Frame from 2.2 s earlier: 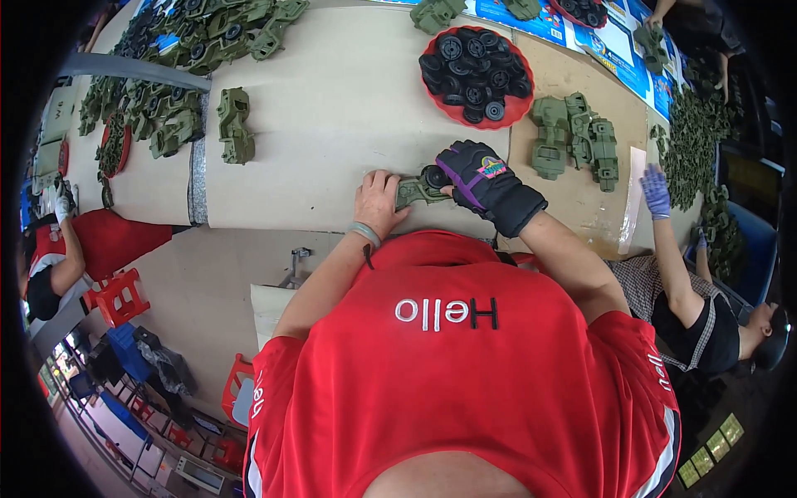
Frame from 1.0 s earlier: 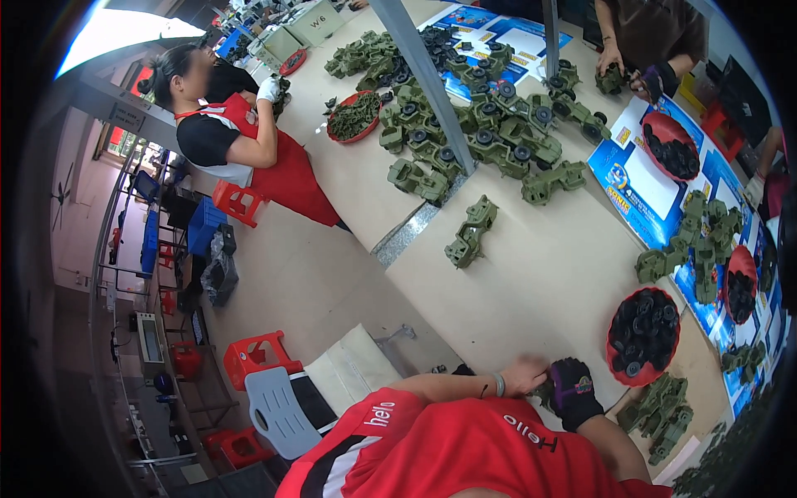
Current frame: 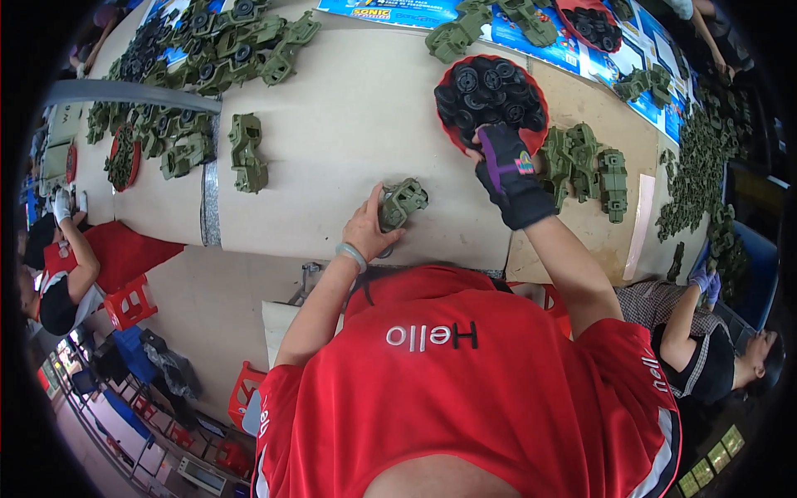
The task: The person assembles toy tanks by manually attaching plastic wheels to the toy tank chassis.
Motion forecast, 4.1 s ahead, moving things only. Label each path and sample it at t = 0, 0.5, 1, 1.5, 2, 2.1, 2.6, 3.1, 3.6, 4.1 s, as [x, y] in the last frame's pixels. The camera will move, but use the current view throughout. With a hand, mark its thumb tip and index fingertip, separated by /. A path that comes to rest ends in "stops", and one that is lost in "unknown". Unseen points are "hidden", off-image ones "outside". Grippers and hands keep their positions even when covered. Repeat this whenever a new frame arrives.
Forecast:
green toy tank chassis: [396, 212] [409, 211] [411, 212] [411, 209] [413, 212] [411, 214] [352, 156] [210, 11] hidden hidden
black plastic wheel: [384, 249] [413, 253] [417, 252] [417, 252] [398, 226] [394, 221] [372, 191] hidden hidden hidden
black plastic wheel: hidden [461, 203] [423, 193] [426, 192] [397, 163] [391, 157] [358, 125] hidden hidden hidden
left hand: [401, 233]/[376, 181] [421, 227]/[386, 179] [424, 228]/[387, 181] [423, 229]/[389, 183] [429, 235]/[394, 191] [428, 235]/[397, 194] [376, 159]/[326, 132] [216, 5]/[181, 22] [267, 149]/[232, 131] [255, 161]/[241, 138]
right hand: [475, 153]/[478, 138] [465, 216]/[459, 192] [434, 207]/[418, 183] [432, 182]/[417, 157] [394, 187]/[390, 172] [391, 194]/[386, 180] [451, 160]/[450, 149] [483, 257]/[483, 251] [548, 212]/[555, 200] [504, 147]/[505, 132]

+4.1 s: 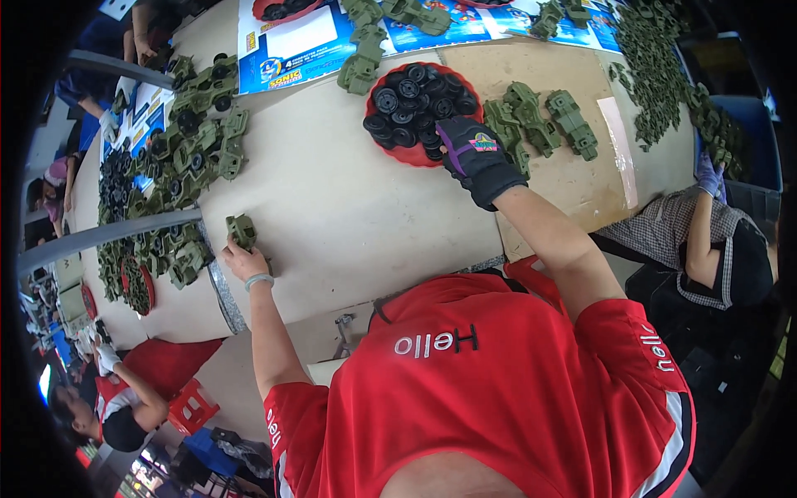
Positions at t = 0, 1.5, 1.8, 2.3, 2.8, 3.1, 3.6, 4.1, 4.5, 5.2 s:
green toy tank chassis: [244, 239] [381, 228] [409, 247] [409, 250] [407, 254] [401, 258] [403, 260] [400, 261] stops
black plastic wheel: hidden [439, 215] [417, 225] [411, 234] [417, 245] [417, 250] hidden hidden hidden hidden
left hand: [250, 249]/[229, 234] [379, 250]/[365, 213] [401, 265]/[397, 233] [403, 266]/[404, 234] [403, 269]/[402, 234] [396, 270]/[388, 245] [406, 272]/[396, 246] [403, 278]/[393, 251] [393, 275]/[386, 249] [395, 280]/[393, 248]
right hand: [448, 145]/[442, 131] [448, 228]/[440, 211] [423, 240]/[411, 214] [419, 251]/[406, 226] [420, 257]/[422, 239] [419, 258]/[414, 234] [403, 252]/[397, 242] [395, 253]/[387, 241] [395, 253]/[393, 240] [400, 259]/[394, 248]

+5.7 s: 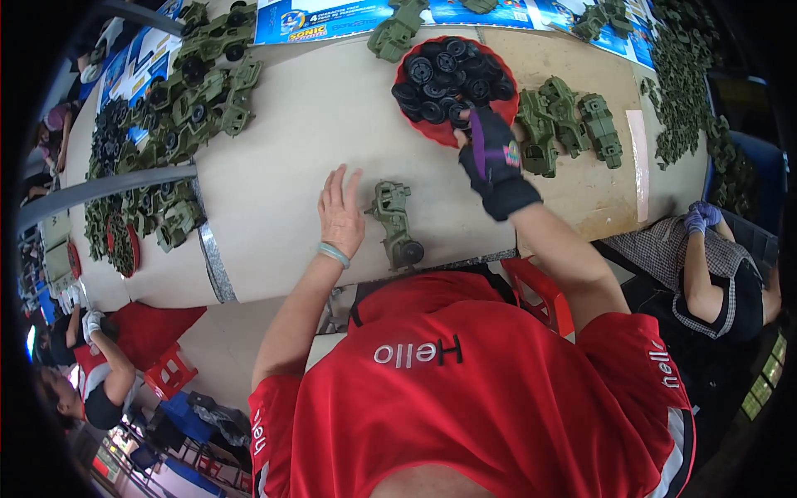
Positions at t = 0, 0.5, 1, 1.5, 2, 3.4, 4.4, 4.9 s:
green toy tank chassis: hidden hidden hidden hidden hidden [361, 194] [391, 212] [393, 215]
black plastic wheel: [461, 116] [445, 135] [403, 191] [399, 193] hidden hidden hidden hidden
black plastic wheel: hidden hidden hidden hidden hidden [410, 99] [405, 198] hidden
left hand: [355, 213]/[367, 174] [414, 227]/[368, 195] [413, 229]/[370, 191] [411, 230]/[368, 192] [421, 232]/[379, 198] [362, 210]/[347, 206] [379, 229]/[369, 205] [383, 230]/[373, 207]
right hand: [458, 132]/[464, 116] [449, 135]/[444, 122] [410, 187]/[406, 177] [391, 167]/[381, 151] [376, 182]/[375, 168] [416, 110]/[415, 98] [416, 207]/[400, 194] [381, 183]/[376, 172]

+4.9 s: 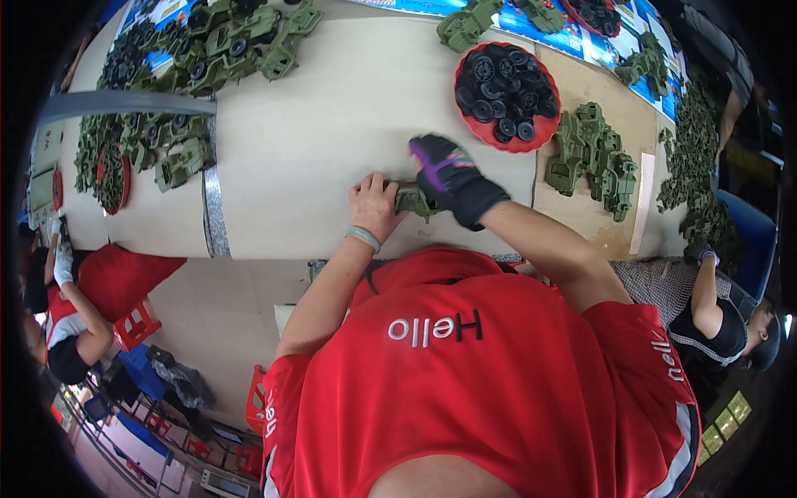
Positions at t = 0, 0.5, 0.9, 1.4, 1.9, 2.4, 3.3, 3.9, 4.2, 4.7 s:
green toy tank chassis: [413, 199] [407, 203] [408, 197] [412, 182] [411, 181] [413, 182] [411, 196] [356, 151] [193, 52] [155, 39]
black plastic wheel: hidden hidden hidden [419, 226] [422, 227] [424, 227] [426, 231] [381, 190] [214, 48] hidden
black plastic wheel: hidden hidden hidden [462, 96] [432, 165] [425, 167] [387, 144] [363, 130] [175, 41] hidden
left hand: [401, 212]/[397, 187] [401, 216]/[392, 191] [388, 199]/[401, 162] [425, 207]/[381, 166] [425, 208]/[389, 168] [428, 207]/[390, 166] [429, 212]/[401, 184] [381, 168]/[340, 149] [195, 32]/[182, 58] [261, 77]/[270, 45]
right hand: [418, 166]/[414, 154] [402, 187]/[400, 173] [423, 189]/[424, 174] [472, 105]/[463, 86] [446, 177]/[436, 162] [440, 179]/[433, 162] [391, 168]/[386, 154] [419, 135]/[415, 118] [475, 201]/[471, 188] [469, 216]/[465, 204]

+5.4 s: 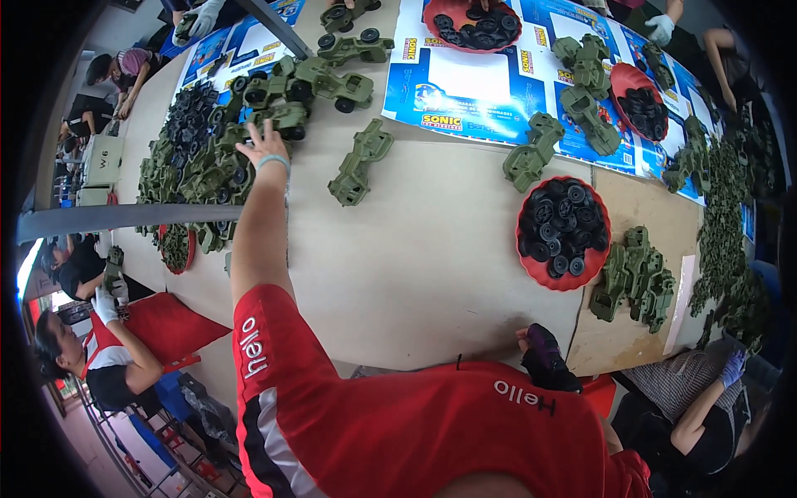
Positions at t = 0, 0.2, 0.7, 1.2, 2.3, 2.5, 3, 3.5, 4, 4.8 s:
green toy tank chassis: [360, 162] [360, 162] [360, 162] [402, 108] [482, 114] [482, 114] hidden hidden hidden hidden
green toy tank chassis: [609, 281] [609, 281] [609, 281] [609, 281] [598, 300] [498, 302] [480, 312] [472, 320] [481, 311] [481, 309]
green toy tank with wheels: [334, 85] [337, 87] [304, 91] hidden hidden hidden hidden hidden hidden hidden
left hand: [275, 144]/[272, 135] [313, 117]/[326, 100] [332, 139]/[324, 116] [406, 112]/[371, 104] [551, 342]/[552, 320] [521, 312]/[509, 295] [468, 328]/[472, 297] [472, 313]/[465, 297] [479, 335]/[468, 306] [486, 337]/[469, 309]
right hand: [513, 331]/[512, 324] [508, 326]/[506, 319] [503, 328]/[501, 320] [518, 335]/[518, 328] [599, 331]/[613, 321] [543, 334]/[553, 316] [559, 268]/[563, 254] [522, 330]/[524, 312] [523, 340]/[527, 318] [510, 325]/[516, 301]

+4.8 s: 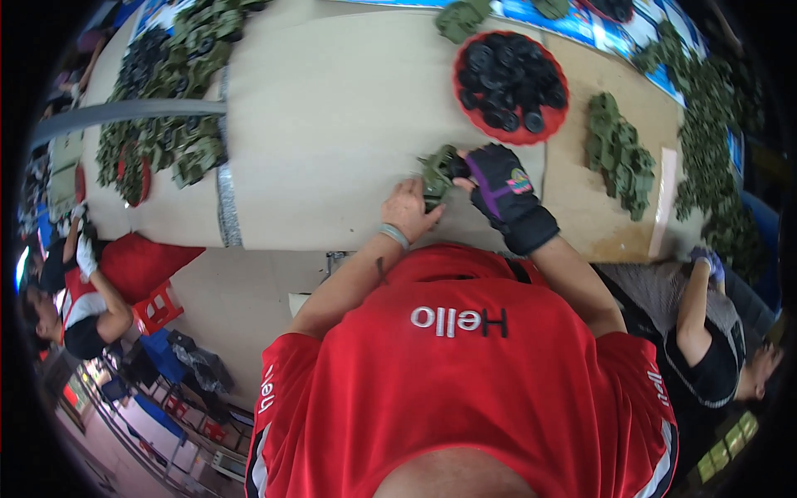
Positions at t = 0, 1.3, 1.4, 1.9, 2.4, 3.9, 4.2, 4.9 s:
green toy tank chassis: [435, 182] [436, 186] [434, 192] [436, 175] [452, 161] [445, 219] [445, 205] [443, 206]
black plastic wheel: [458, 167] hidden hidden [415, 142] [422, 134] hidden hidden hidden
black plastic wheel: hidden hidden hidden hidden [510, 174] [479, 215] [486, 199] [461, 191]
left hand: [440, 209]/[420, 179] [447, 210]/[430, 187] [444, 212]/[423, 194] [423, 199]/[406, 193] [423, 163]/[439, 135] [426, 240]/[420, 206] [428, 230]/[422, 197] [434, 234]/[424, 200]
right hand: [459, 182]/[464, 155] [430, 136]/[435, 131] [431, 139]/[435, 132] [504, 129]/[508, 115] [512, 181]/[515, 171] [480, 226]/[474, 201] [485, 217]/[480, 190] [466, 205]/[461, 185]

